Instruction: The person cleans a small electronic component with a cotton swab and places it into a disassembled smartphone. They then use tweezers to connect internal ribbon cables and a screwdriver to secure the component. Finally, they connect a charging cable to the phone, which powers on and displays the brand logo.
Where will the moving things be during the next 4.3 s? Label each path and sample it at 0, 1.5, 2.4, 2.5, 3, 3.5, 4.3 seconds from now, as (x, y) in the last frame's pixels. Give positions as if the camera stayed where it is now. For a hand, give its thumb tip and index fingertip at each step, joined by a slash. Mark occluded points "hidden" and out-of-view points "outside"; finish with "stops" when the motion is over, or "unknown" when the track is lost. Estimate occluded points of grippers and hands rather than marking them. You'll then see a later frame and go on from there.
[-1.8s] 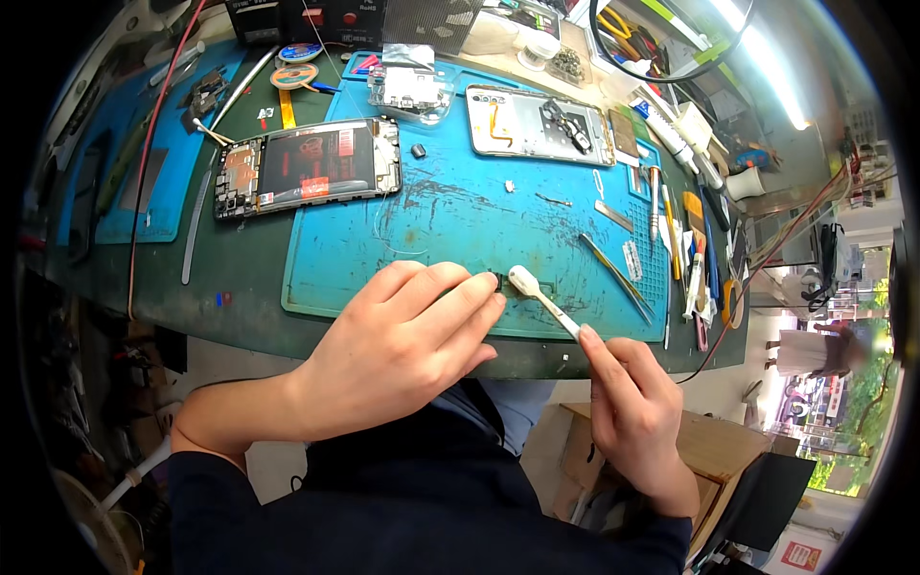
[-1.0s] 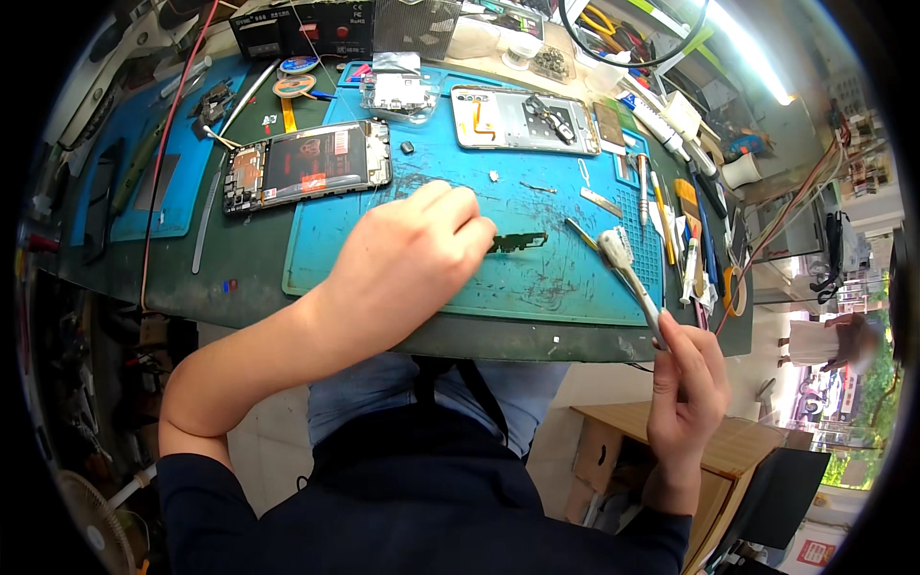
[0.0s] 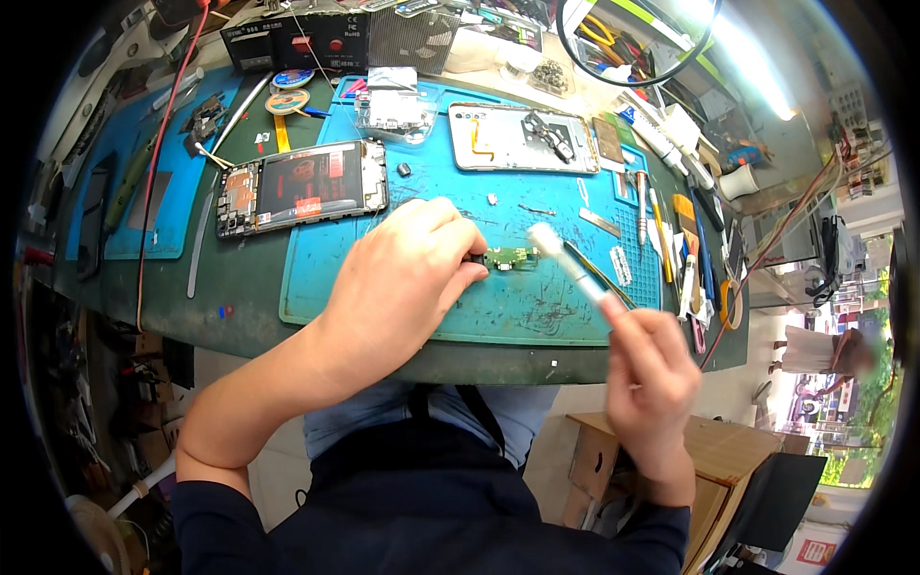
white toothbrush: (582, 279) (607, 291) (545, 284) (544, 291) (542, 296) (549, 289) hidden
right hand: (620, 341)/(610, 296) (639, 344)/(634, 311) (582, 349)/(569, 306) (574, 356)/(562, 307) (573, 359)/(561, 314) (579, 355)/(567, 314) (601, 224)/(596, 206)

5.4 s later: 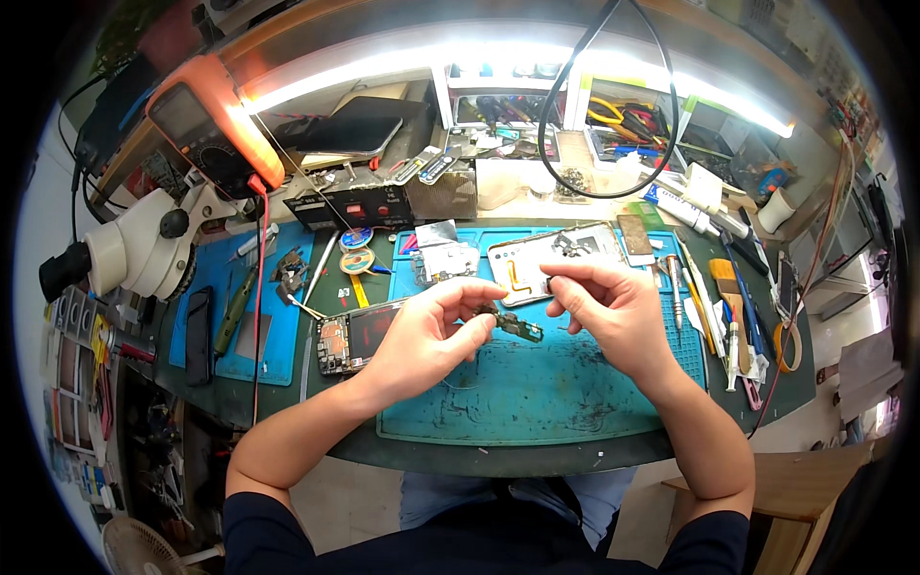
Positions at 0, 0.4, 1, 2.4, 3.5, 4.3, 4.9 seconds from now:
small green circuit board: (513, 325) (510, 358) (512, 349) (482, 333) (505, 311) (646, 374) (657, 395)
small black rubber cap: (551, 283) (523, 325) (512, 331) hidden hidden hidden hidden
opened smartphone body with battery: (377, 333) (377, 333) (377, 333) (377, 333) (377, 333) (383, 327) (511, 383)
left hand: (490, 320)/(501, 303) (503, 343)/(518, 328) (498, 330)/(518, 321) (497, 345)/(500, 324) (467, 312)/(461, 257) (390, 369)/(391, 294) (503, 415)/(523, 348)
right hand: (553, 288)/(542, 265) (528, 333)/(520, 318) (533, 336)/(523, 323) (536, 316)/(542, 304) (538, 312)/(538, 293) (658, 378)/(667, 361) (667, 400)/(674, 393)

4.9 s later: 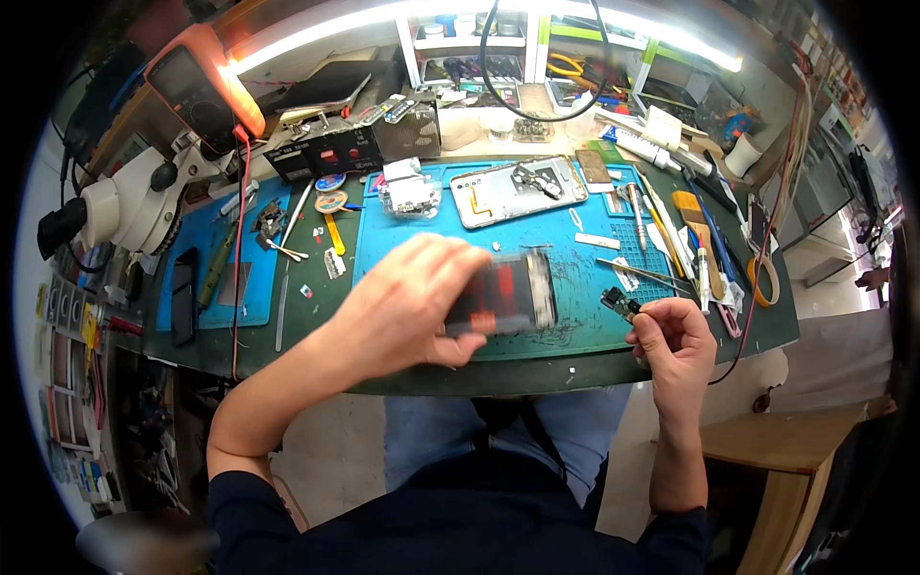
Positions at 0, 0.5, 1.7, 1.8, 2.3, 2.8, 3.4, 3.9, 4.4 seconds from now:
small green circuit board: (622, 305) (597, 306) (597, 306) (597, 306) (597, 306) (597, 306) (597, 306) (599, 315) (580, 297)
opened smartphone body with battery: (474, 296) (362, 282) (355, 293) (356, 293) (362, 295) (361, 294) (374, 295) (467, 298) (470, 301)
crumpled white tissue: hidden hidden (473, 293) (480, 293) (489, 288) (553, 279) (723, 221) (725, 249) (725, 249)
left hand: (470, 334)/(483, 259) (360, 323)/(341, 239) (365, 329)/(325, 254) (365, 329)/(327, 254) (373, 333)/(336, 257) (368, 329)/(334, 253) (377, 332)/(355, 247) (463, 330)/(488, 251) (480, 311)/(529, 278)
right hand: (637, 318)/(645, 312) (673, 297)/(682, 279) (511, 314)/(473, 296) (514, 316)/(476, 298) (533, 310)/(493, 283) (595, 293)/(564, 266) (746, 224)/(741, 204) (615, 326)/(627, 311) (600, 318)/(606, 311)

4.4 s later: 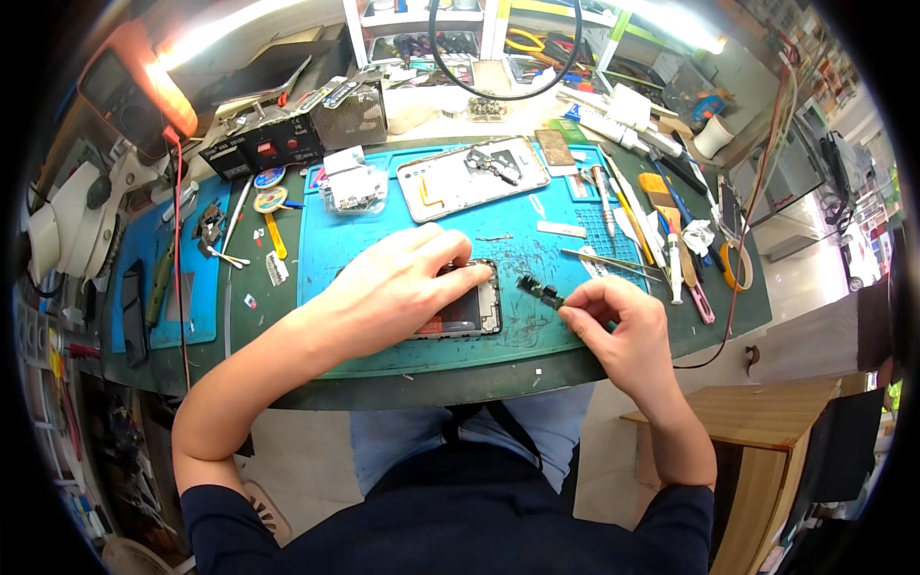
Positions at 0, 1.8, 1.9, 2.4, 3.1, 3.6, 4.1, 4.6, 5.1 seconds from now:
small green circuit board: (545, 295) (493, 287) (492, 285) (490, 286) stops
left hand: (436, 309)/(487, 272) (439, 301)/(471, 273) (438, 301)/(471, 273) (434, 302)/(465, 275) (439, 309)/(463, 278) (438, 304)/(464, 277) (439, 305)/(466, 279) stops
right hand: (566, 312)/(572, 303) (499, 339)/(506, 316) (499, 339)/(505, 316) (493, 349)/(498, 322) (493, 346)/(498, 324) (496, 345)/(499, 325) (498, 348)/(500, 328) (486, 352)/(500, 306) (480, 351)/(496, 301)

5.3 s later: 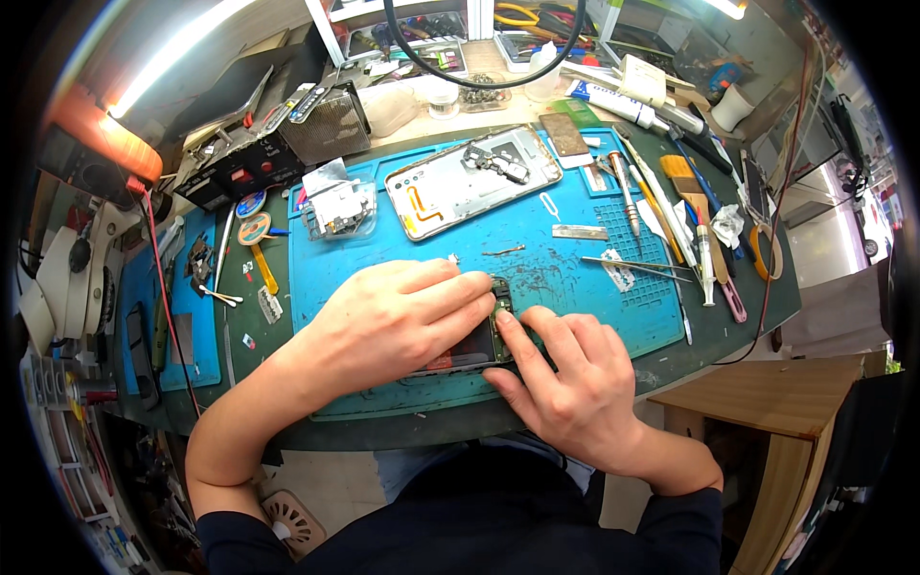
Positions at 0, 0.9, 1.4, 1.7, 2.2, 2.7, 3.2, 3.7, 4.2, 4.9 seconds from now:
metal tweezers with yellow band: (637, 264) (637, 264) (637, 264) (637, 264) (637, 264) (667, 252) (582, 242) (577, 260) stops
left hand: (451, 341)/(485, 301) (447, 338)/(482, 300) (451, 350)/(486, 302) (449, 359)/(489, 315) (446, 365)/(492, 329) (464, 359)/(481, 309) (487, 371)/(493, 308) (481, 370)/(490, 313) (474, 359)/(486, 309) (465, 357)/(479, 308)
right hand: (498, 373)/(512, 322) (544, 331)/(518, 281) (544, 337)/(512, 294) (544, 335)/(515, 294) (591, 287)/(565, 252) (670, 265)/(675, 257) (539, 271)/(520, 261) (535, 288)/(525, 281) stops

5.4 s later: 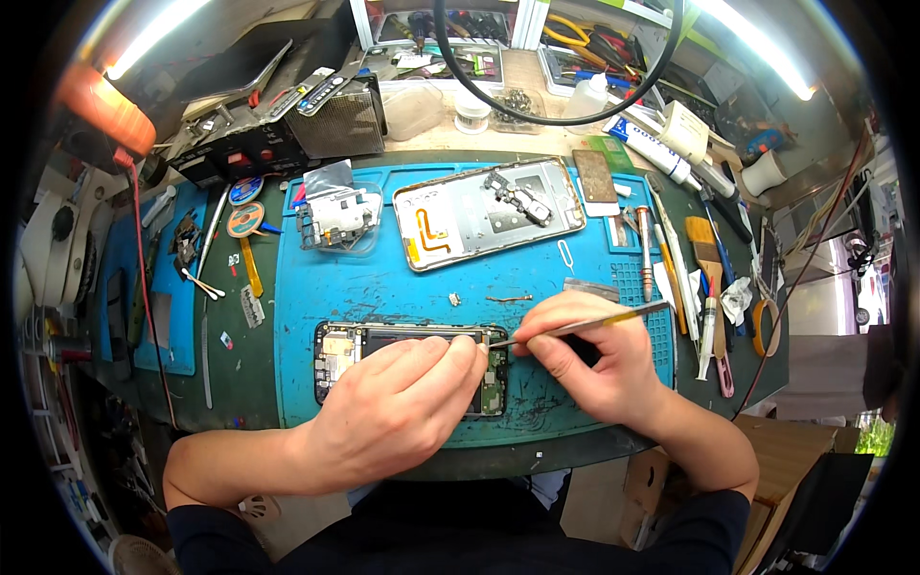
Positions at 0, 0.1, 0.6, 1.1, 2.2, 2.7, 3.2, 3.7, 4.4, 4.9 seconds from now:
metal tweezers with yellow band: (582, 325) (596, 304) (577, 269) (575, 271) (565, 275) stops
left hand: (448, 396)/(471, 349) (449, 393)/(475, 348) (452, 391)/(479, 349) (449, 392)/(478, 351) (446, 385)/(473, 337) (442, 384)/(474, 338) (421, 384)/(479, 338) (443, 381)/(475, 338) (417, 384)/(480, 340) (421, 383)/(476, 339)
right hand: (535, 338)/(525, 332) (547, 322)/(533, 313) (540, 292)/(529, 290) (537, 295)/(526, 292) (530, 304)/(516, 300) (527, 307)/(512, 302) stops

